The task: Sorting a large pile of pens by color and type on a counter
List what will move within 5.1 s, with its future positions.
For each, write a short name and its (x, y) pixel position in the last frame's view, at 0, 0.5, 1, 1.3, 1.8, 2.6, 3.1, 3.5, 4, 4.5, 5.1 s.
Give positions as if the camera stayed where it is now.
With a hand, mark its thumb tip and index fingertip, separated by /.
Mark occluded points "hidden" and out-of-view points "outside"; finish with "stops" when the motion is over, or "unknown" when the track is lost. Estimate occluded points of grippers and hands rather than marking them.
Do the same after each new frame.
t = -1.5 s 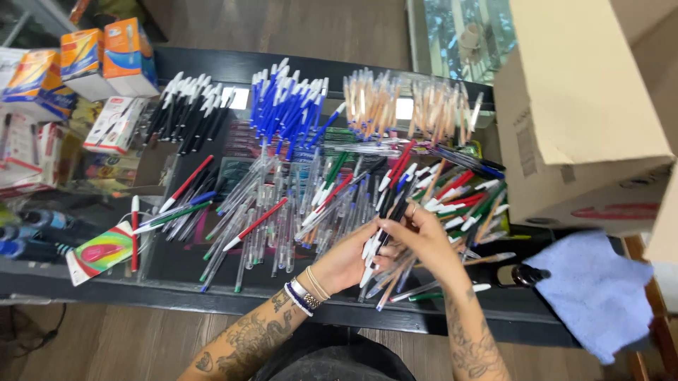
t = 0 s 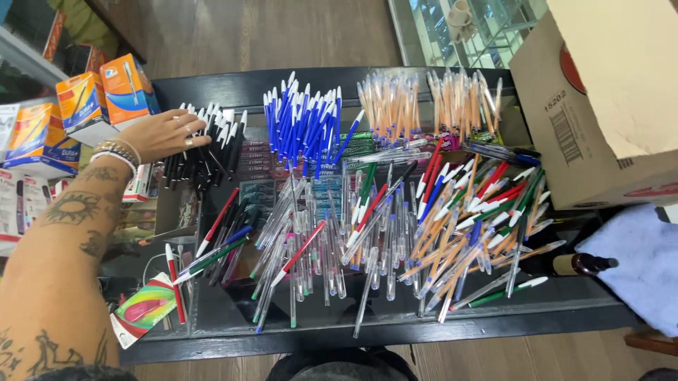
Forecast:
clear pen with black cap: (516, 257) (516, 257) (516, 257) (516, 257) (516, 257) (516, 257) (526, 250) (600, 312) (619, 273) stops
orange pen with clear cap: hidden hidden hidden hidden hidden hidden (533, 205) (504, 230) (499, 197) (443, 233) (422, 259)
left hand: (186, 140)/(203, 137) (389, 154)/(403, 150) (492, 181)/(492, 180) (521, 178)/(537, 151) (505, 191)/(506, 192) (528, 213)/(510, 213) (532, 209)/(517, 219) (525, 242)/(500, 238) (510, 214)/(497, 226) (445, 235)/(441, 248) (417, 240)/(437, 246)

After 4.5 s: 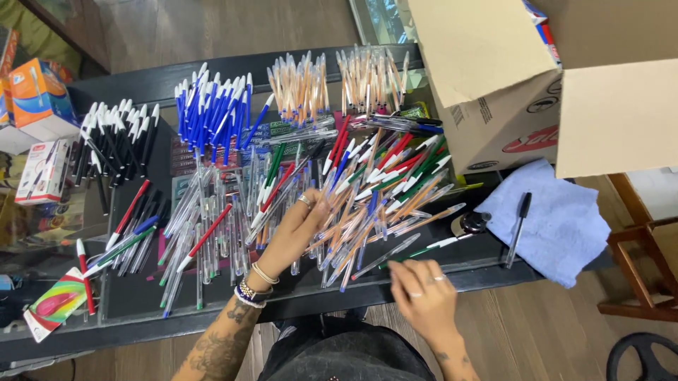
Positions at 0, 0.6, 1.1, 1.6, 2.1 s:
orange pen with clear cap: (323, 201) (311, 230) (290, 214) (269, 228) (269, 229)
left hand: (324, 203)/(324, 217) (303, 211)/(328, 217) (280, 200)/(307, 201) (264, 211)/(285, 207) (270, 222)/(286, 215)
right hand: (398, 270)/(393, 262) (365, 241)/(349, 237) (353, 238)/(341, 232) (348, 234)/(349, 235) (350, 232)/(349, 234)

